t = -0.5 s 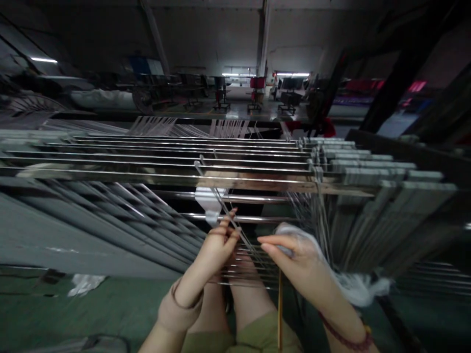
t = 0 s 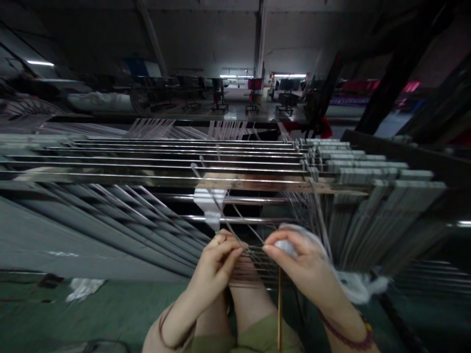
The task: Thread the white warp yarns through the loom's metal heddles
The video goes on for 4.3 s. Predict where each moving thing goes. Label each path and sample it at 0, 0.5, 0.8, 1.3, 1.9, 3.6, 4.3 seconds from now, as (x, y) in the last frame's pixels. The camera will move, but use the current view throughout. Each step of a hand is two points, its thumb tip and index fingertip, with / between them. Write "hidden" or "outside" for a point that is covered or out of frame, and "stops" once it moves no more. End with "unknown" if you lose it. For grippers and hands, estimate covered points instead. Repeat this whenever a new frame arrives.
white warp yarn bundle: (333, 273) (332, 275) (332, 278) (323, 274) (323, 274) hidden (299, 237)
yellow threading hook: (280, 306) (281, 312) (276, 310) (275, 314) (272, 317) hidden (275, 230)
left hand: (239, 248)/(249, 249) (233, 239)/(234, 236) (236, 245)/(238, 242) (243, 276)/(247, 275) (256, 314)/(256, 325) (258, 295)/(262, 271) (236, 223)/(239, 213)
right hand: (267, 245)/(265, 246) (261, 248)/(251, 248) (266, 249)/(262, 251) (253, 249)/(243, 248) (250, 249)/(242, 250) unknown

